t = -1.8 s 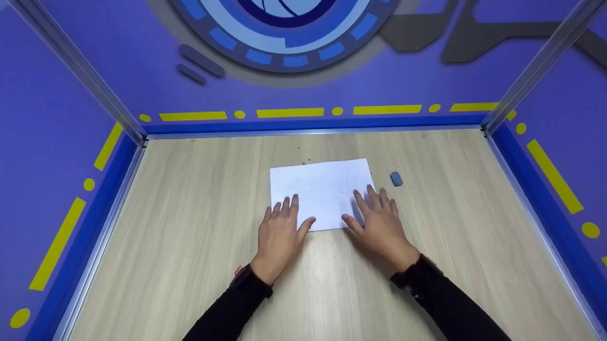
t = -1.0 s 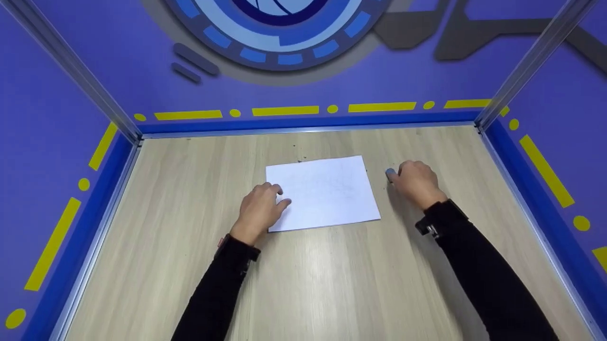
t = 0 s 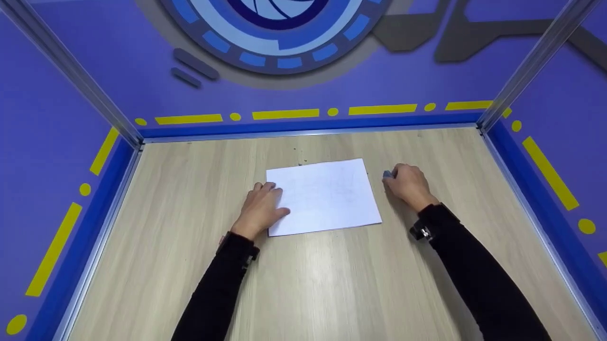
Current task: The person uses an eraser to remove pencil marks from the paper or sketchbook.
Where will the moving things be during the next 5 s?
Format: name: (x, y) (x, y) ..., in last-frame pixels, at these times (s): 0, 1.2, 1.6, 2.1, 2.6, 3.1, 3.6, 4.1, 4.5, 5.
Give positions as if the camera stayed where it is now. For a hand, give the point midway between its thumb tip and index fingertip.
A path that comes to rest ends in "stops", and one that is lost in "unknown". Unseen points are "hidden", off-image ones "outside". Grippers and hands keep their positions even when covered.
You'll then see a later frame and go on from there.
small blue-grey eraser: (388, 175) (386, 182) (374, 184) (329, 187) (302, 183) (303, 185) (352, 180) (348, 184) (308, 187) (330, 180)
white sheet of paper: (321, 196) (334, 207) stops
left hand: (289, 203) (304, 215) stops
right hand: (392, 183) (390, 190) (376, 192) (332, 197) (306, 196) (307, 196) (356, 192) (352, 193) (315, 194) (334, 192)

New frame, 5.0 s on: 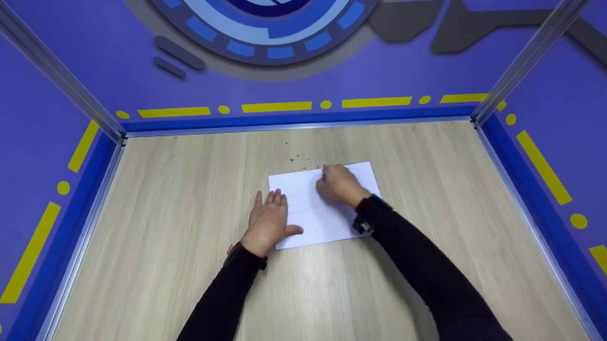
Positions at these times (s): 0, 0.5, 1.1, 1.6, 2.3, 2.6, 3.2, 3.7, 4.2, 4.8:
small blue-grey eraser: (323, 176) (365, 175) (319, 176) (306, 179) (366, 175) (348, 174) (305, 177) (364, 170) (363, 171) (301, 177)
right hand: (328, 188) (369, 185) (324, 188) (311, 189) (368, 184) (350, 184) (309, 187) (363, 181) (364, 182) (306, 187)

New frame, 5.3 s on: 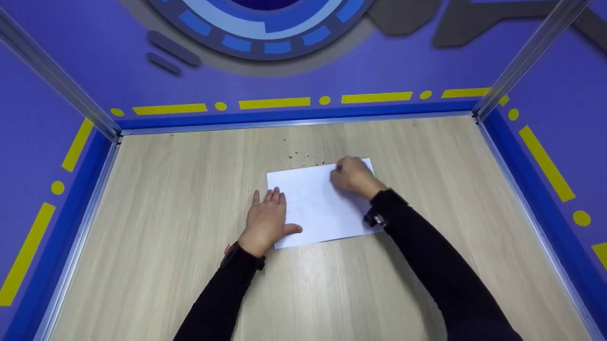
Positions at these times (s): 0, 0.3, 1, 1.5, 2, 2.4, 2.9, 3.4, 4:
small blue-grey eraser: (339, 169) (371, 167) (330, 172) (315, 171) (374, 165) (368, 163) (310, 173) (325, 170) (374, 165)
right hand: (340, 180) (372, 177) (332, 183) (319, 179) (371, 173) (366, 171) (312, 183) (328, 179) (374, 175)

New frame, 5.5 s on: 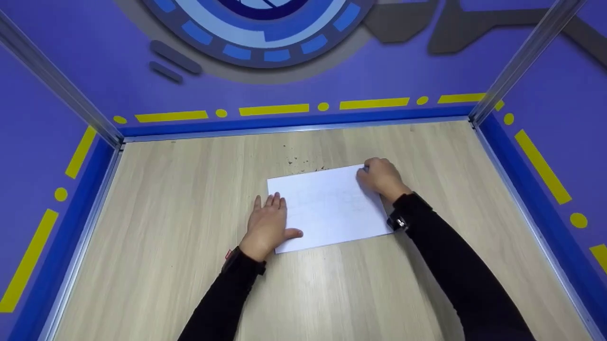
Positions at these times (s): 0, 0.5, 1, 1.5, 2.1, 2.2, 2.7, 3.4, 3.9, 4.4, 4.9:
small blue-grey eraser: (366, 169) (369, 173) (332, 177) (315, 179) (371, 172) (371, 173) (332, 178) (329, 171) (372, 170) (362, 179) (304, 186)
right hand: (365, 174) (368, 179) (333, 185) (321, 189) (374, 182) (373, 182) (332, 187) (329, 178) (372, 178) (361, 188) (308, 194)

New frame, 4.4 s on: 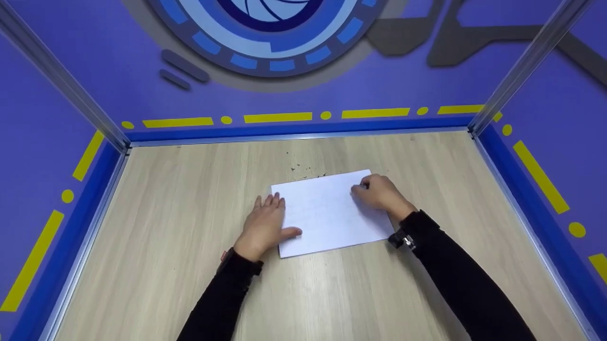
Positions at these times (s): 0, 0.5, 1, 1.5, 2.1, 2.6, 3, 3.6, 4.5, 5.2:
small blue-grey eraser: (363, 186) (306, 192) (297, 194) (369, 186) (355, 186) (316, 191) (296, 194) (304, 194) (373, 188) (372, 188)
right hand: (362, 195) (310, 200) (303, 204) (369, 196) (356, 196) (318, 200) (299, 205) (308, 204) (375, 198) (373, 197)

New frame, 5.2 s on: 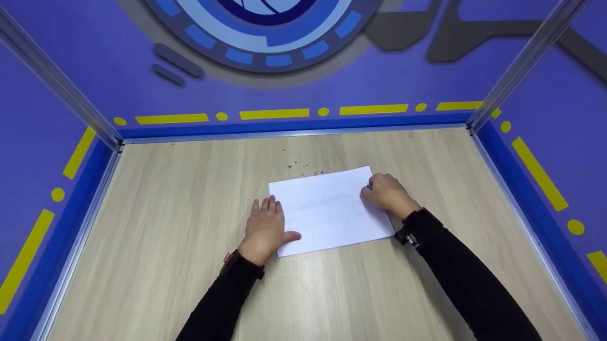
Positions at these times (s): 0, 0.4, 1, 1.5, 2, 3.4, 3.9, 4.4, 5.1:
small blue-grey eraser: (370, 186) (357, 187) (290, 197) (300, 195) (366, 189) (298, 197) (296, 198) (347, 193) (370, 192)
right hand: (371, 195) (357, 197) (295, 208) (306, 207) (365, 199) (302, 209) (301, 209) (350, 203) (372, 201)

